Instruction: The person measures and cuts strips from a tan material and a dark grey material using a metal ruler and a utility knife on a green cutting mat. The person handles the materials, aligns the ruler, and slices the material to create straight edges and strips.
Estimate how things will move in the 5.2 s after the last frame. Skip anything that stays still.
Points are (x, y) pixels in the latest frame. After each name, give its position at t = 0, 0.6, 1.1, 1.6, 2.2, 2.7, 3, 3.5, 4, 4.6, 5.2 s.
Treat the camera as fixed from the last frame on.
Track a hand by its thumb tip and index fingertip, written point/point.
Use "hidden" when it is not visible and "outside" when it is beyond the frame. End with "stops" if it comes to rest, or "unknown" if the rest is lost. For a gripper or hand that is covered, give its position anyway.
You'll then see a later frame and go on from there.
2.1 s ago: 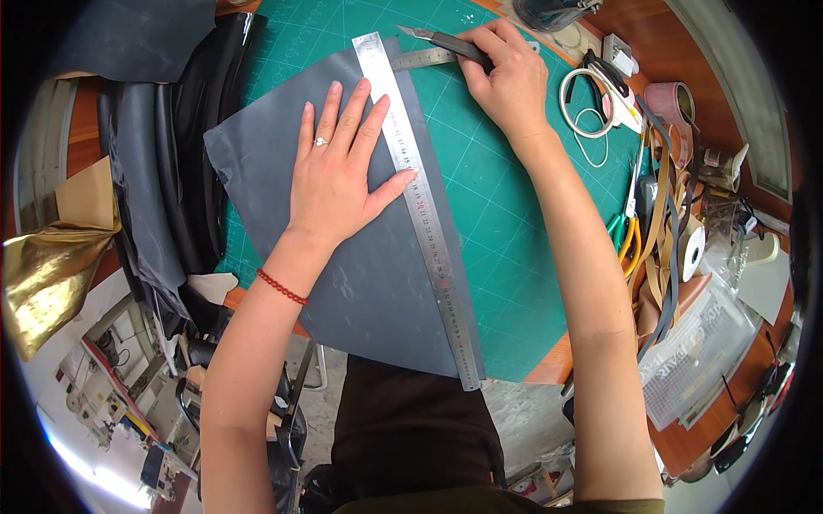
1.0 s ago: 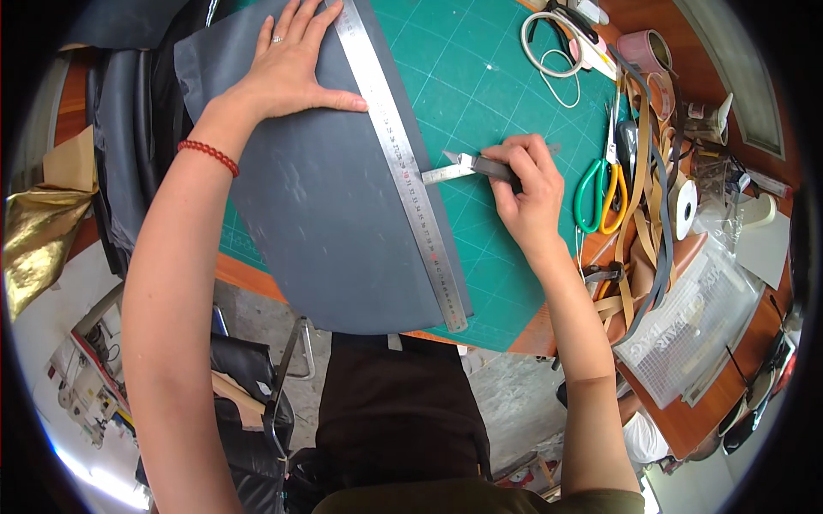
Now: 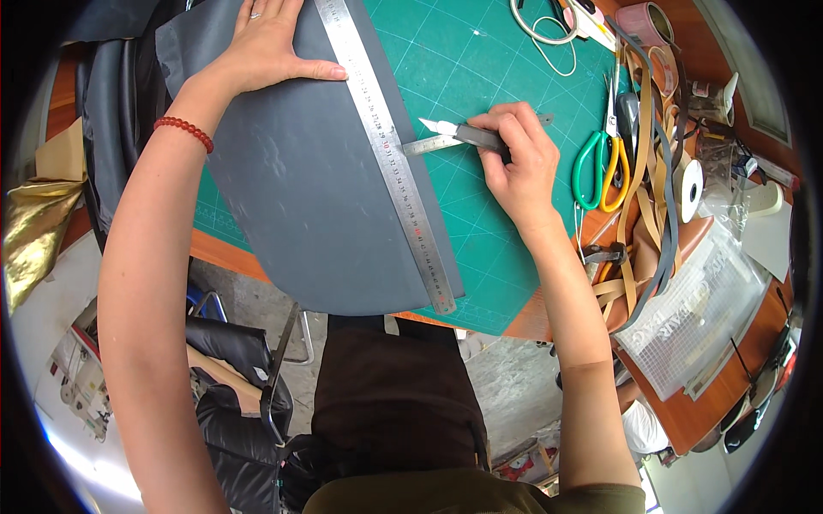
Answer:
long steel ruler: (385, 145) (386, 146) (385, 145) (388, 128) (378, 94) (381, 100) (385, 101) (382, 109) (384, 119) (385, 126) (385, 129)
short steel ruler: (473, 135) (472, 134) (508, 242) (566, 215) (575, 212) stops
black utility knife: (475, 136) (467, 133) (509, 246) (588, 190) outside outside (405, 103) (406, 101) (430, 188) (451, 254) (445, 252)
left hand: (332, 82)/outside (329, 82)/outside (330, 81)/outside (338, 80)/outside (353, 88)/outside (353, 87)/outside (358, 81)/outside (386, 131)/(351, 40) (395, 182)/(400, 104) (408, 214)/(404, 111) (425, 264)/(440, 190)
right hand: (484, 140)/(478, 126) (480, 139)/(474, 124) (519, 247)/(512, 228) (573, 189)/(573, 174) outside (379, 40)/outside (431, 158)/(412, 96) (429, 156)/(413, 98) (452, 239)/(439, 185) (464, 295)/(458, 255) (459, 291)/(451, 253)

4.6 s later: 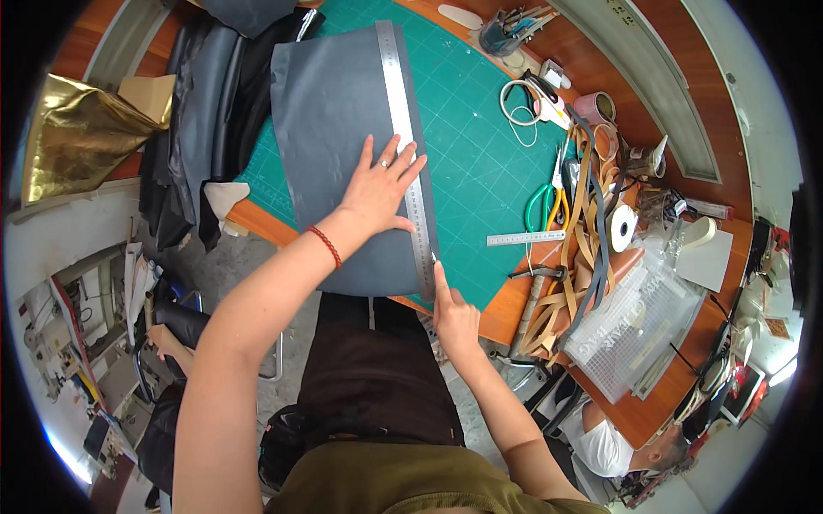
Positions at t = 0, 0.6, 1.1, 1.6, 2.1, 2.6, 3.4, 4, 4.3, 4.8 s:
long steel ruler: (408, 164) (407, 167) (406, 169) (405, 163) (405, 163) (405, 163) (412, 138) (440, 146) (414, 151) (411, 154)
black utility knife: (436, 262) (432, 260) (437, 308) (517, 333) (546, 359) (578, 320) (450, 277) (516, 276) (480, 279) (460, 294)
dark grey leather sheet: (341, 161) (341, 161) (341, 161) (341, 161) (341, 161) (341, 161) (352, 167) (361, 166) (352, 166) (352, 166)
dark grey leather strip: hidden hidden (424, 173) (448, 133) (488, 302) (592, 276) hidden hidden hidden hidden
left hand: (410, 228)/(421, 157) (416, 267)/(435, 214) (419, 265)/(432, 212) (483, 184)/(495, 181) (462, 238)/(482, 244) (476, 137)/(510, 94) (380, 104)/(375, 70) (376, 91)/(364, 55) (368, 87)/(357, 57) (365, 87)/(372, 59)
right hand: (442, 295)/(441, 262) (438, 293)/(436, 261) (441, 338)/(442, 309) (507, 326)/(516, 321) (528, 356)/(523, 356) (566, 312)/(571, 313) (440, 275)/(446, 269) (489, 274)/(483, 268) (457, 276)/(451, 273) (453, 290)/(459, 292)

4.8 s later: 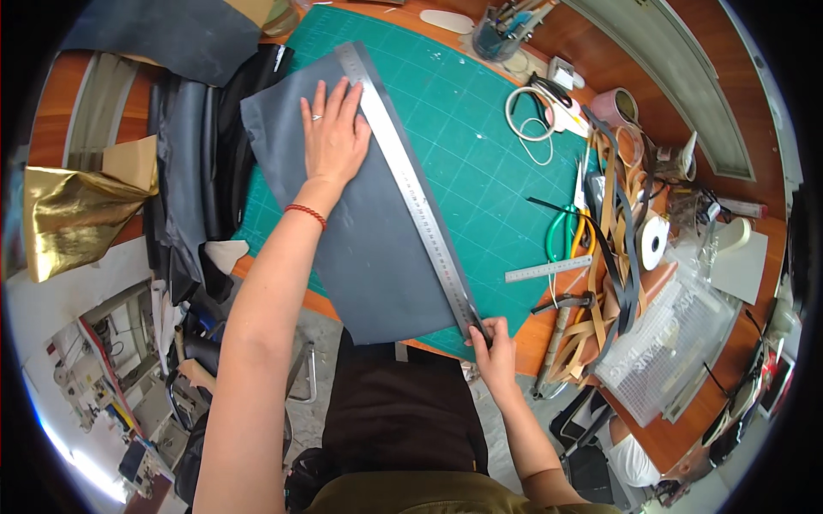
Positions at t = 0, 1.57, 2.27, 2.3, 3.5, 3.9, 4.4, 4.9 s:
long steel ruler: (411, 190) (398, 180) (392, 177) (392, 177) (392, 177) (396, 175) (399, 193) (402, 206)
short steel ruler: (548, 269) (398, 54) (398, 55) (398, 54) (399, 56) (428, 123) (469, 201) (466, 202)
black utility knife: (481, 330) (405, 46) (402, 44) (402, 44) (401, 48) (441, 119) (478, 201) (464, 202)
left hand: (354, 118)/(356, 85) (378, 135)/(358, 93) unknown
right hand: (473, 327)/(480, 327) (410, 51)/(410, 42) (411, 54)/(407, 47) (411, 54)/(407, 47) (410, 57)/(404, 49) (448, 124)/(438, 110) (480, 208)/(474, 194) (473, 209)/(464, 195)

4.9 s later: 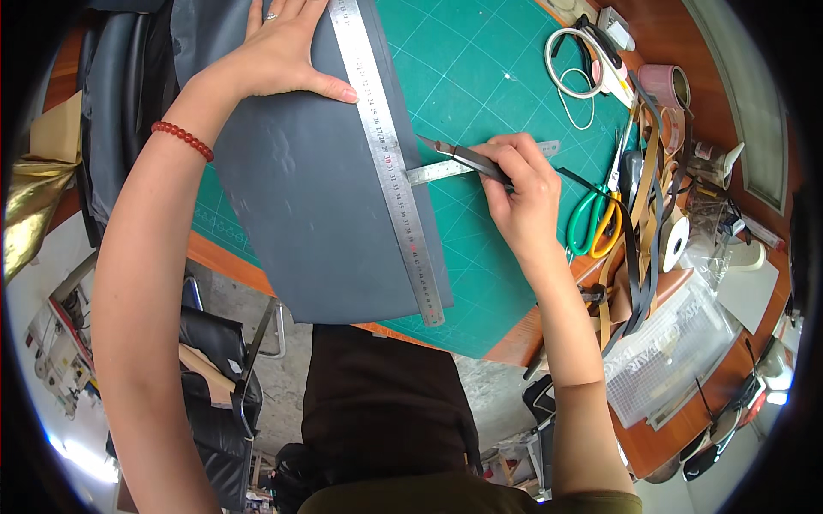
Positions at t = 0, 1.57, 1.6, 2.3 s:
long steel ruler: (386, 154) (387, 110) (387, 109) (391, 116)
short steel ruler: (478, 162) (492, 202) stops
black utility knife: (475, 161) outside outside (423, 176)
right hand: (485, 171)/(476, 152) outside outside (438, 240)/(432, 175)

